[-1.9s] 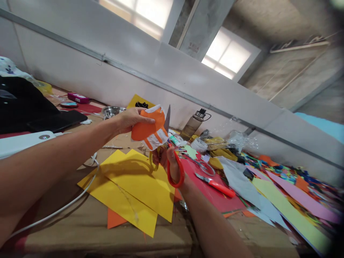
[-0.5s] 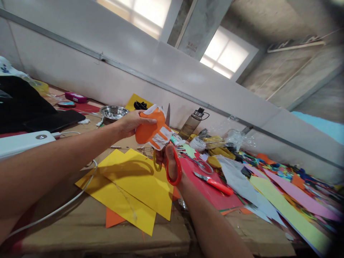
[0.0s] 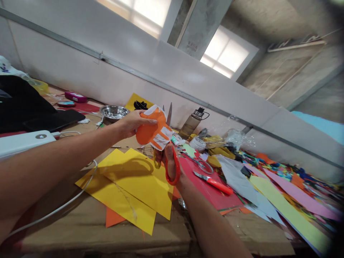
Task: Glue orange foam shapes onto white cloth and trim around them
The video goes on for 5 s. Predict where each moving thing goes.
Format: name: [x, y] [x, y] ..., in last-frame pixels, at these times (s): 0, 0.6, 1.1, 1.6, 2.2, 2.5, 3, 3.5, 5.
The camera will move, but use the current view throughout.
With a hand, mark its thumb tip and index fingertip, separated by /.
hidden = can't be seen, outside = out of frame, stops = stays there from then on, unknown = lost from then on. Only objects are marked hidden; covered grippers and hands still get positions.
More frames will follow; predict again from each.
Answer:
right hand: [169, 144]/[157, 147] [169, 144]/[160, 151] [169, 143]/[157, 144] [169, 144]/[156, 148] [169, 143]/[159, 149] [168, 143]/[159, 148] [167, 145]/[158, 155] [167, 144]/[160, 154] [166, 144]/[160, 150]

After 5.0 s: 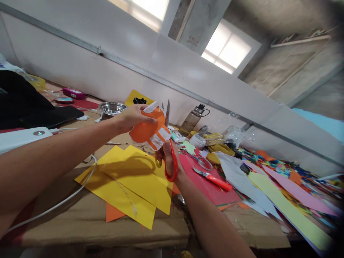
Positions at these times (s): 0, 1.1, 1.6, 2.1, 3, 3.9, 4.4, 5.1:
right hand: [165, 141]/[159, 146] [166, 143]/[159, 150] [166, 142]/[161, 148] [167, 141]/[161, 150] [168, 143]/[160, 153] [165, 143]/[159, 150] [165, 145]/[158, 154] [165, 143]/[160, 151]

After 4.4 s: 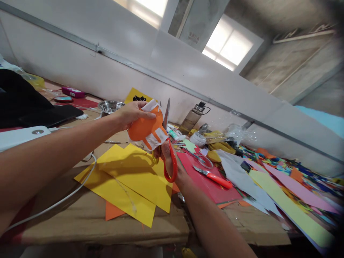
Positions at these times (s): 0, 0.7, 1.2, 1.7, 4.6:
orange foam shape on white cloth: [148, 125] [148, 126] [148, 126] [148, 127] [156, 119]
scissors with red and yellow handles: [165, 141] [165, 141] [166, 141] [165, 141] [176, 131]
left hand: [158, 117]/[155, 112] [159, 118]/[156, 112] [158, 117]/[155, 112] [159, 119]/[155, 113] [168, 108]/[162, 106]
right hand: [165, 143]/[157, 152] [165, 142]/[160, 149] [166, 141]/[159, 150] [166, 143]/[158, 149] [180, 132]/[169, 147]

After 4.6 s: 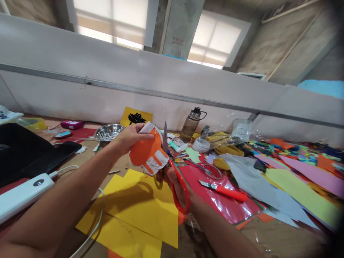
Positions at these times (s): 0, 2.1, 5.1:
right hand: [170, 169]/[165, 180] [169, 170]/[161, 182] [165, 169]/[158, 175]

